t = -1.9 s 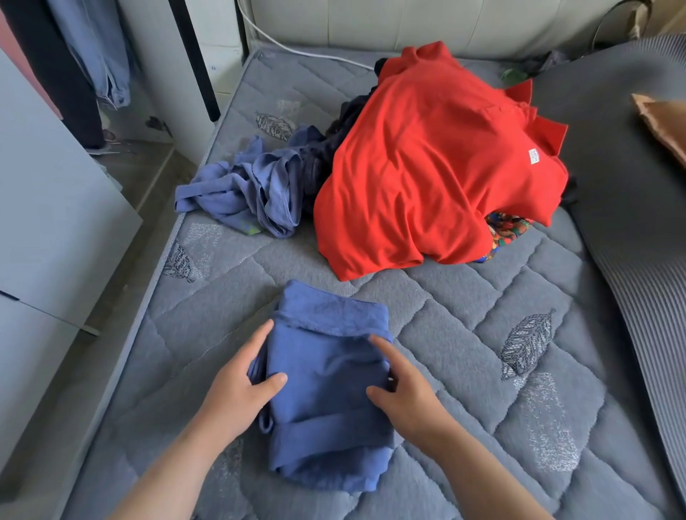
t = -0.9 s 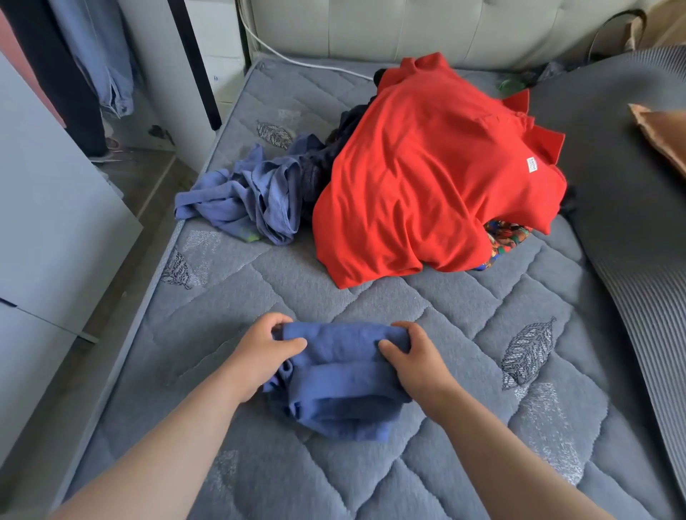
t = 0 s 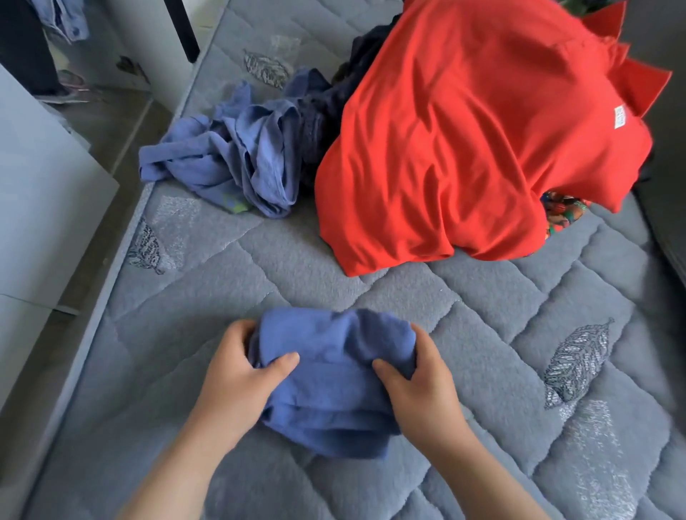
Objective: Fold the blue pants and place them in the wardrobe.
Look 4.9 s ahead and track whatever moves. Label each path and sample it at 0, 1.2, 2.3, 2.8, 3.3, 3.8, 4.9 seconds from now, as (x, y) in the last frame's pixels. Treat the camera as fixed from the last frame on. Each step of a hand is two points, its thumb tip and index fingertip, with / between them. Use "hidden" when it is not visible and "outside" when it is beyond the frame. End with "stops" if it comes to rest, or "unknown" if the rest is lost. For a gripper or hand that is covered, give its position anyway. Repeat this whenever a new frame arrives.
blue pants: (332, 378) (313, 296) hidden hidden hidden hidden hidden
left hand: (296, 354)/(274, 334) (273, 272)/(262, 266) unknown
right hand: (380, 362)/(379, 339) (348, 277)/(364, 284) unknown

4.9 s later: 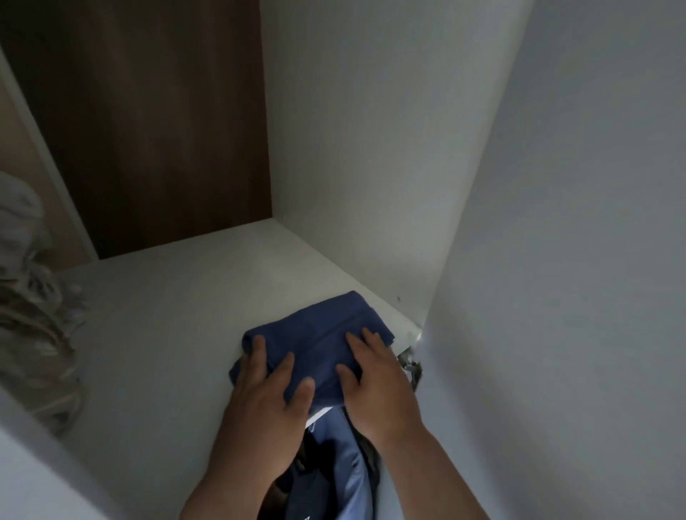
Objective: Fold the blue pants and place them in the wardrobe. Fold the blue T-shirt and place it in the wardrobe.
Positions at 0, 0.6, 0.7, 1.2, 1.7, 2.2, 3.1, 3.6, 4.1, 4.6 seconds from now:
blue pants: (316, 345) (324, 314) (324, 311) (318, 307) (306, 288) (309, 289) (305, 295) (305, 295) hidden hidden
left hand: (300, 381)/(289, 351) (311, 337)/(303, 306) (314, 338)/(302, 305) (309, 339)/(289, 302) (294, 314)/(274, 282) (287, 313)/(261, 284) unknown
right hand: (339, 360)/(345, 325) (348, 324)/(349, 305) (350, 322)/(348, 307) (326, 330)/(342, 291) (318, 309)/(331, 273) (351, 320)/(348, 301) unknown

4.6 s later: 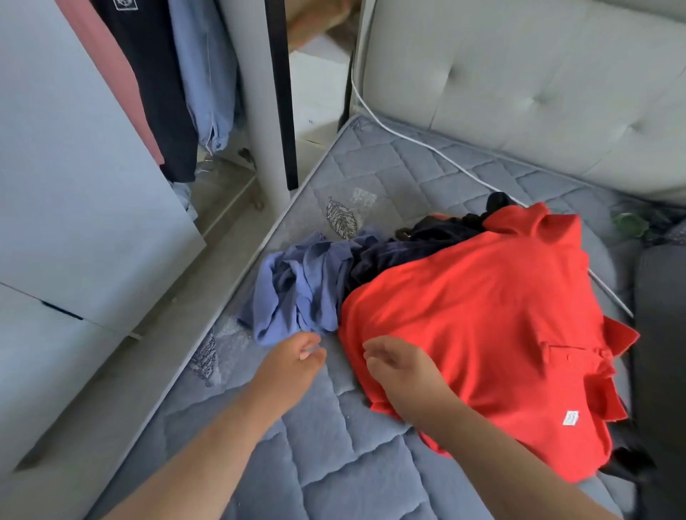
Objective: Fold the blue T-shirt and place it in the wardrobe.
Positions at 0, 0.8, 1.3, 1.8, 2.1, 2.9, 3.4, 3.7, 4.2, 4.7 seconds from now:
blue T-shirt with leaf embroidery: (300, 287) (305, 289) (297, 336) (317, 363) (321, 359) (316, 363) (308, 465) (304, 512) (307, 501) (278, 510)
left hand: (324, 350)/(329, 339) (305, 326)/(321, 328) (309, 417)/(310, 404) (280, 363)/(271, 352) (297, 374)/(296, 358) (296, 359)/(292, 363) (196, 500)/(199, 493) outside (268, 452)/(262, 446) (188, 429)/(190, 427)
right hand: (369, 359)/(357, 348) (349, 319)/(338, 315) (337, 380)/(313, 375) (378, 410)/(368, 398) (354, 382)/(354, 390) (343, 400)/(340, 407) outside outside (369, 503)/(365, 477) (314, 511)/(301, 505)

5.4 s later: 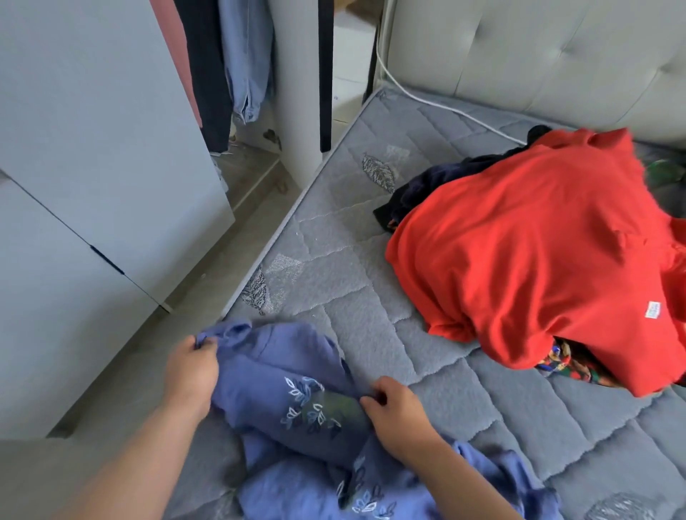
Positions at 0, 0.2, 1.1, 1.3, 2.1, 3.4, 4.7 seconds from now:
blue T-shirt with leaf embroidery: (327, 440) (331, 444) (352, 447) (372, 417) hidden (399, 365) (388, 400)
left hand: (209, 343)/(216, 352) (199, 369)/(208, 378) (312, 338)/(292, 352) (285, 274)/(263, 297) unknown
right hand: (363, 398)/(374, 407) (397, 413)/(410, 417) (436, 427)/(428, 440) (482, 369)/(481, 377) unknown

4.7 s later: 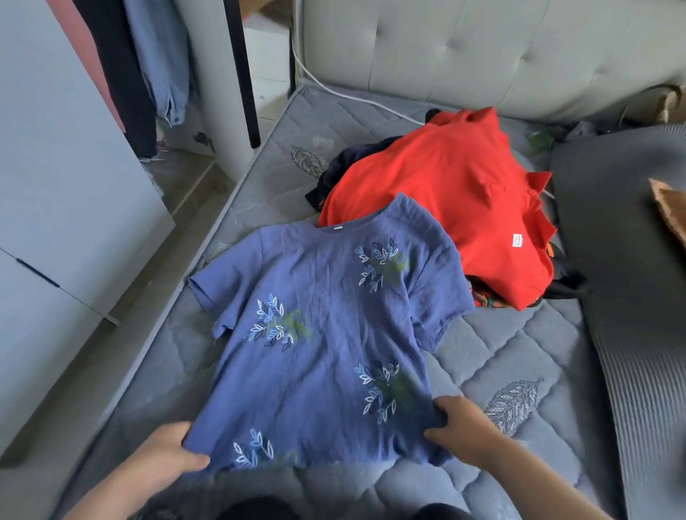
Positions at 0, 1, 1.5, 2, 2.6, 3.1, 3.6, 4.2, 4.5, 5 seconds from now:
blue T-shirt with leaf embroidery: (327, 343) (340, 370) (337, 353) (331, 390) (333, 402) (336, 403) (333, 393) (333, 426) (327, 508) (332, 417)
left hand: (203, 468)/(210, 449) (170, 435)/(191, 449) (118, 414)/(116, 413) (108, 475)/(102, 473) (68, 483)/(74, 494) (48, 513)/(65, 492) (46, 485)/(62, 467) (4, 453)/(31, 436) outside (118, 346)/(122, 372)
right hand: (428, 437)/(441, 432) (484, 409)/(469, 408) (513, 385)/(513, 392) (537, 440)/(524, 438) (566, 424)/(559, 443) (582, 425)/(572, 457) (573, 437)/(580, 433) (620, 462)/(609, 464) outside (555, 361)/(578, 396)

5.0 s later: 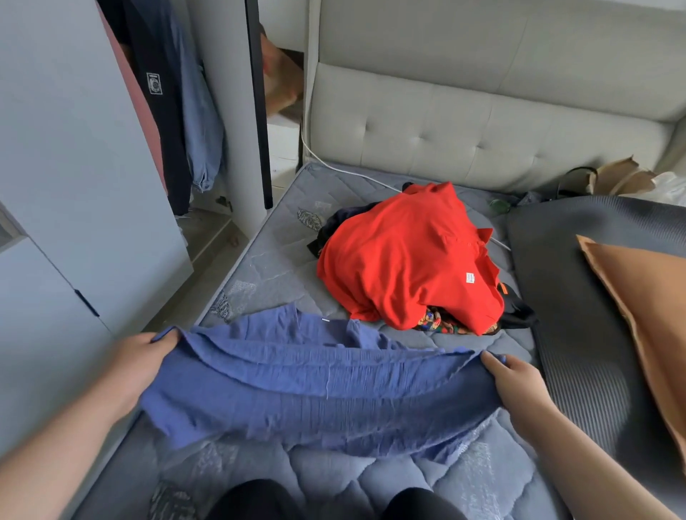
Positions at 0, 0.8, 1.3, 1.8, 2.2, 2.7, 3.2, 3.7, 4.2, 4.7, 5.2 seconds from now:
blue T-shirt with leaf embroidery: (322, 386) (324, 372) (327, 377) (326, 378) (329, 371) (320, 361) (289, 356) (285, 355) (267, 362) (264, 369) (267, 355)
left hand: (179, 331)/(179, 350) (243, 302)/(236, 314) (237, 334)/(227, 341) (330, 353)/(323, 334) (332, 321)/(328, 307) (336, 337)/(343, 337) (317, 335)/(344, 350) (321, 337)/(327, 323) (216, 337)/(217, 346) (224, 405)/(204, 413) (218, 392)/(226, 358)
right hand: (481, 353)/(495, 374) (433, 332)/(435, 347) (421, 363)/(426, 375) (421, 366)/(416, 358) (418, 348)/(410, 344) (401, 344)/(389, 337) (345, 358)/(329, 351) (378, 365)/(369, 356) (314, 389)/(320, 397) (317, 412)/(324, 398) (331, 410)/(313, 387)

